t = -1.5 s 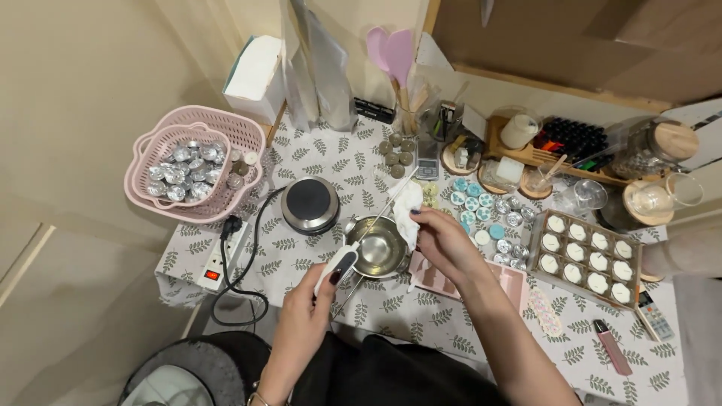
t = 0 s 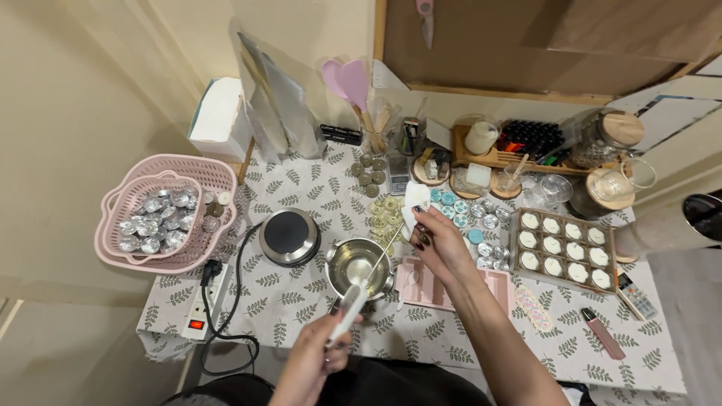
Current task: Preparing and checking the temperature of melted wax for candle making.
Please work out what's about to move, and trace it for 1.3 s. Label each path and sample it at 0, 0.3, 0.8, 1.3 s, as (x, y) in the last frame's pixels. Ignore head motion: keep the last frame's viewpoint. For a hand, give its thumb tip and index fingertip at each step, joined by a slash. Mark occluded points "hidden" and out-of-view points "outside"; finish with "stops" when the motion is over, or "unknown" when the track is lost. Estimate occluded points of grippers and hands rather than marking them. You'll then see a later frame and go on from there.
white probe thermometer: (354, 300) (346, 285) (385, 266) (367, 290)
crumpled white tissue: (415, 204) (463, 189) (432, 232) (508, 216)
left hand: (336, 314)/(358, 320) (324, 299)/(345, 309) (372, 291)/(366, 272) (347, 297)/(365, 307)
right hand: (420, 213)/(418, 212) (457, 201)/(452, 198) (437, 230)/(433, 235) (494, 225)/(491, 229)

